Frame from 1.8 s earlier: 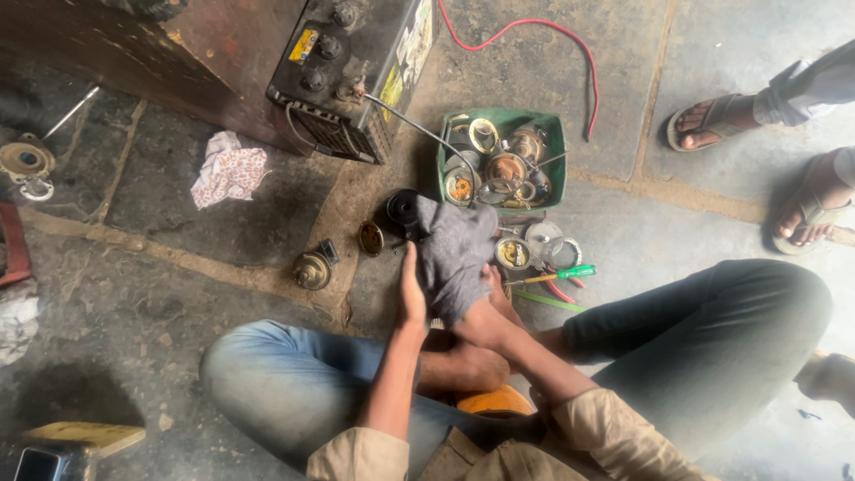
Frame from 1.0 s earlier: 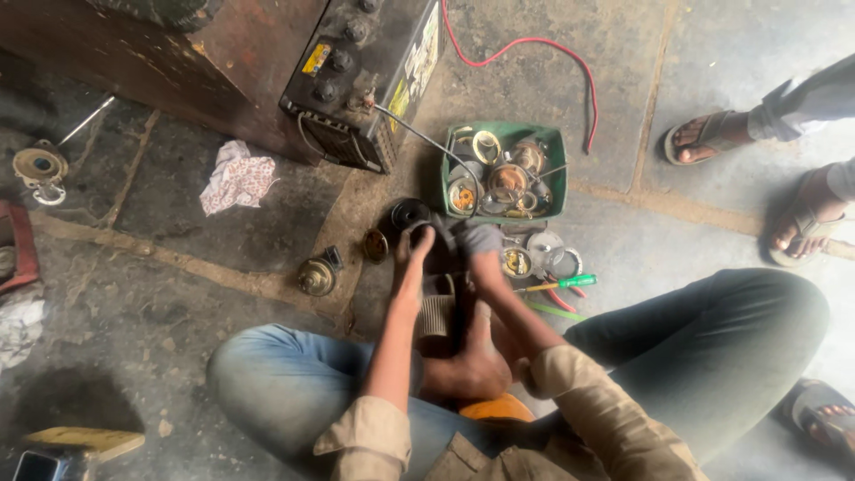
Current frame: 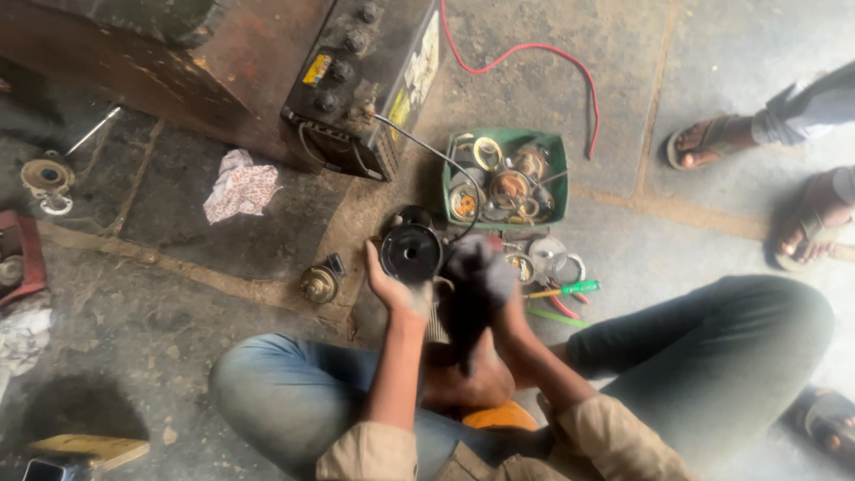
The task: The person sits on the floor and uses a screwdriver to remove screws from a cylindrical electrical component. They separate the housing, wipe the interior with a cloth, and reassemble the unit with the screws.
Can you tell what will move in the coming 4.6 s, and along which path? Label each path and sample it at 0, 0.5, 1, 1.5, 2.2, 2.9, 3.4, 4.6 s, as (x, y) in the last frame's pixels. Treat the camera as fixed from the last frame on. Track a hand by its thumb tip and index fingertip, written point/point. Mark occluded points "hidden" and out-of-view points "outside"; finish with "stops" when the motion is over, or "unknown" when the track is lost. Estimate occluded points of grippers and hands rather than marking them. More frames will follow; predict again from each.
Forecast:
grey cloth: (473, 287) (528, 278) (553, 275) (467, 343) (464, 312) (621, 205) stops
black round horn housing: (410, 254) (412, 281) (414, 319) (425, 294) (433, 284) (418, 277) (452, 289) (442, 274)
left hand: (371, 243)/(401, 219) (431, 317)/(483, 275) (357, 307)/(393, 267) (390, 282)/(407, 257) (417, 264)/(421, 259) (402, 264)/(410, 260) (444, 271)/(444, 266) (433, 271)/(423, 256)
right hand: (466, 286)/(462, 267) (526, 257)/(516, 245) (539, 295)/(539, 274) (461, 335)/(453, 322) (462, 324)/(450, 301) (614, 241)/(611, 236) (542, 247)/(546, 241) (580, 221)/(587, 219)

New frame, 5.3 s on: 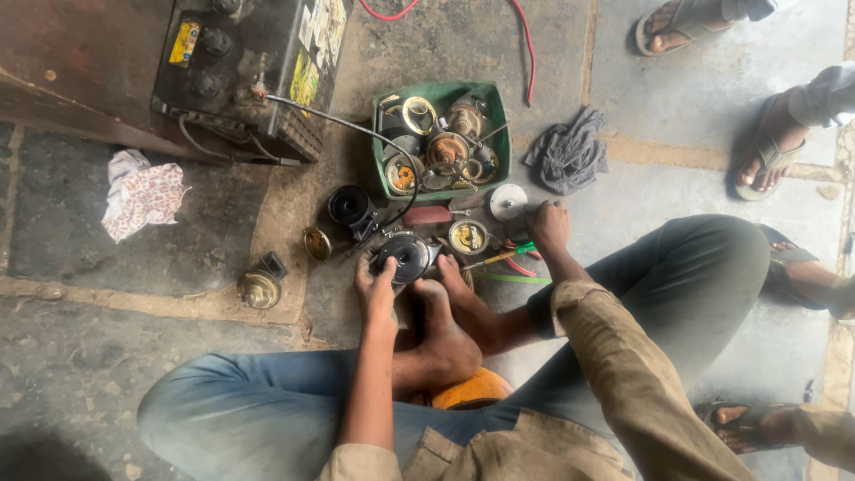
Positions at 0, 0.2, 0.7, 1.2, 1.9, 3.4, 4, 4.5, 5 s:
black round horn housing: (403, 258) (402, 257) (403, 250) (396, 248) (380, 258) (416, 266) (402, 251) (407, 247) (410, 246)
green-handled screwdriver: (505, 255) (505, 255) (505, 255) (505, 255) (494, 255) (461, 305) (452, 286) stops
thin metal ring: hidden hidden (556, 222) (515, 218) (453, 213) stops
left hand: (392, 259)/(382, 245) (390, 259)/(377, 246) (389, 252)/(377, 240) (384, 247)/(370, 232) (350, 229)/(367, 227) (422, 277)/(401, 240) (417, 258)/(405, 231) (420, 248)/(406, 222) (423, 247)/(408, 220)
right hand: (526, 208)/(537, 203) (524, 207)/(529, 196) (551, 205)/(556, 212) (483, 235)/(488, 231) (500, 252)/(498, 251) (486, 319)/(477, 295) (483, 301)/(465, 270) (484, 288)/(466, 266) (482, 286)/(466, 259)

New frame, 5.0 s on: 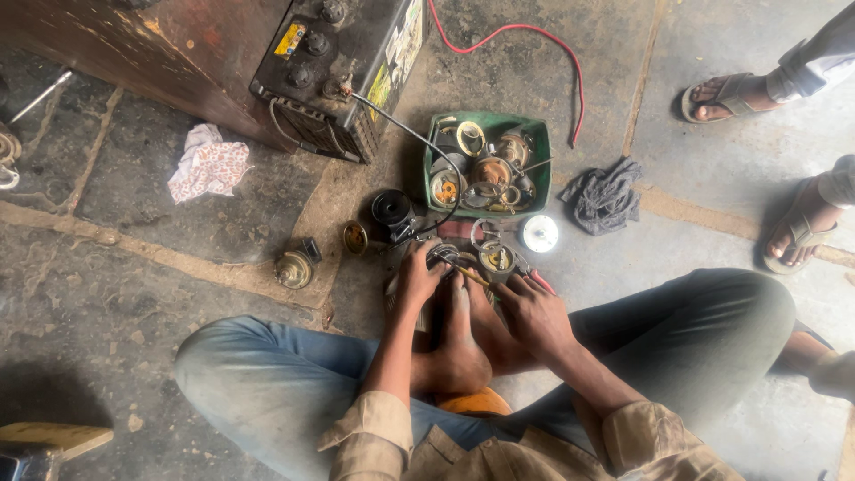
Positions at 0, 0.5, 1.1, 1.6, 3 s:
right hand: (503, 306)/(491, 278) (503, 301)/(500, 281) (504, 292)/(512, 261) (505, 285)/(514, 262) (505, 284)/(516, 261)

